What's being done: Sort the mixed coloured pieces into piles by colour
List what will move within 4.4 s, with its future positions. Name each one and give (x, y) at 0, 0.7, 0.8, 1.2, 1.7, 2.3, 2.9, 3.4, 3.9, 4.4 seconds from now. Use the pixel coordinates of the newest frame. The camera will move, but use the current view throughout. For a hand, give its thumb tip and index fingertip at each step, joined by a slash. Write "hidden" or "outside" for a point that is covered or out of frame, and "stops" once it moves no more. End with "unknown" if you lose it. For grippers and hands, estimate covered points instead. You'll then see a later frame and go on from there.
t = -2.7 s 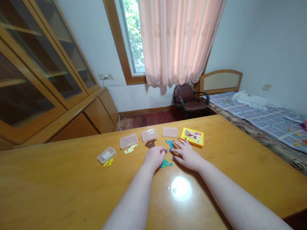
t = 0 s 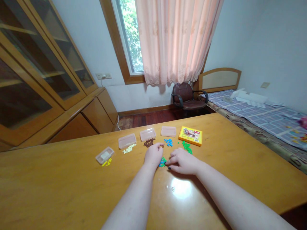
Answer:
bunch of mixed blue and green pieces: (163, 162) (162, 162) (162, 162) (162, 162) (170, 155) stops
left hand: (160, 148)/(164, 145) (159, 146)/(163, 142) (157, 145)/(160, 141) (158, 170)/(153, 155) (169, 158)/(166, 147) (163, 154)/(166, 148) (163, 156)/(167, 150) (163, 156)/(166, 150) (162, 154)/(165, 152) (166, 156)/(169, 156)
right hand: (170, 168)/(166, 166) (168, 163)/(164, 153) (166, 171)/(161, 154) (167, 174)/(168, 152) (176, 150)/(176, 140) (171, 162)/(171, 152) (172, 156)/(171, 150) (170, 160)/(169, 151) (169, 162)/(166, 150) (172, 161)/(172, 152)

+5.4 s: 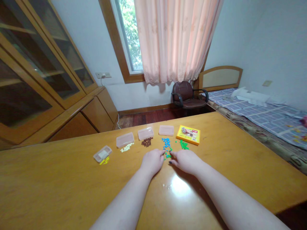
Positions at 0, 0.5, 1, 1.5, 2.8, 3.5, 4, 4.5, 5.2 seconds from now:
left hand: (162, 155)/(165, 152) (162, 154)/(165, 155) (163, 156)/(166, 154) (163, 159)/(168, 156) (159, 152)/(163, 148) (160, 149)/(161, 154) (161, 150)/(162, 154) (161, 150)/(163, 153) (158, 149)/(160, 145)
right hand: (171, 161)/(173, 158) (169, 163)/(167, 154) (171, 164)/(171, 161) (174, 157)/(178, 160) (166, 164)/(171, 146) (163, 180)/(162, 155) (168, 158)/(175, 142) (169, 156)/(176, 142) (159, 167)/(159, 149)

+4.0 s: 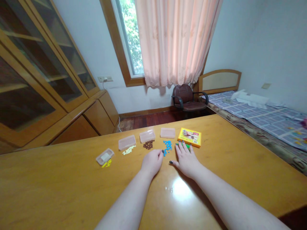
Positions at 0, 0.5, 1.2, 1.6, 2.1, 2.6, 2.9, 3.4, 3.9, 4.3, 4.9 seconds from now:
small clear plastic box with white label: (105, 157) (105, 157) (105, 157) (105, 157) (105, 157) (105, 157) (107, 154) (103, 155) (125, 156) (127, 153) (130, 158)
left hand: (162, 152)/(163, 157) (163, 153)/(164, 156) (159, 152)/(162, 148) (160, 153)/(164, 149) (160, 152)/(164, 147) (99, 152)/(102, 147) (109, 152)/(110, 146) (105, 154)/(103, 148) (127, 161)/(128, 147) (131, 160)/(136, 150) (130, 159)/(136, 150)
right hand: (170, 160)/(176, 144) (171, 158)/(177, 144) (161, 170)/(161, 151) (161, 157)/(161, 144) (163, 156)/(164, 144) (126, 168)/(129, 173) (134, 168)/(135, 175) (132, 170)/(130, 177) (130, 154)/(125, 159) (128, 154)/(127, 157) (130, 152)/(131, 158)

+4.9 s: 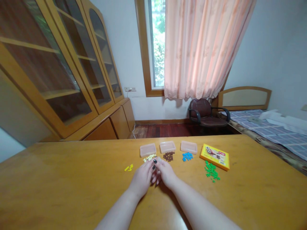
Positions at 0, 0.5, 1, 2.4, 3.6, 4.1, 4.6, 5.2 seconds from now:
left hand: (152, 167)/(157, 159) (154, 167)/(156, 158) (153, 166)/(156, 158) (152, 161)/(151, 155) (153, 162)/(147, 153) (151, 162)/(149, 152) (152, 162)/(150, 152) (154, 167)/(153, 159)
right hand: (154, 159)/(152, 166) (159, 156)/(154, 167) (155, 159)/(153, 167) (154, 162)/(159, 160) (156, 160)/(157, 162) (160, 156)/(159, 160) (161, 155)/(157, 159) (162, 153)/(159, 157)

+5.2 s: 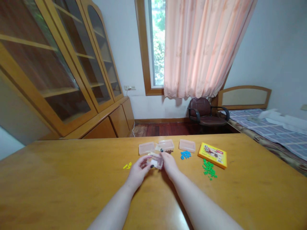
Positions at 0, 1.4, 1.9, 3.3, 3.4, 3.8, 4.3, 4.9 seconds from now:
small clear plastic box with white label: (155, 160) (154, 164) (154, 164) (152, 167) stops
left hand: (153, 165)/(152, 157) (127, 164)/(126, 167) (128, 161)/(128, 163) (139, 161)/(142, 159) (127, 160)/(129, 157) (130, 164)/(132, 161) (130, 164)/(132, 165) (142, 163)/(144, 164)
right hand: (160, 151)/(157, 156) (158, 155)/(156, 160) (158, 156)/(156, 161) (155, 158)/(153, 162) stops

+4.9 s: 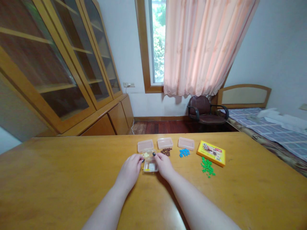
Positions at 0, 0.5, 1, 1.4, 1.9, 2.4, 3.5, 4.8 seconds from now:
small clear plastic box with white label: (151, 164) (150, 164) (152, 164) (153, 160) stops
bunch of yellow pieces: hidden (129, 165) (129, 165) (129, 165) (129, 165) (145, 171) stops
left hand: (141, 161)/(143, 161) (127, 159)/(129, 159) (137, 167)/(126, 160) (150, 176)/(143, 163) (140, 166)/(142, 162) (141, 175)/(140, 176) (142, 171)/(142, 172) (143, 167)/(144, 166)
right hand: (154, 155)/(152, 160) (154, 155)/(152, 160) (154, 154)/(153, 159) (157, 151)/(156, 156) (161, 148)/(159, 155) (159, 151)/(157, 155) (159, 153)/(156, 156) (160, 151)/(158, 155)

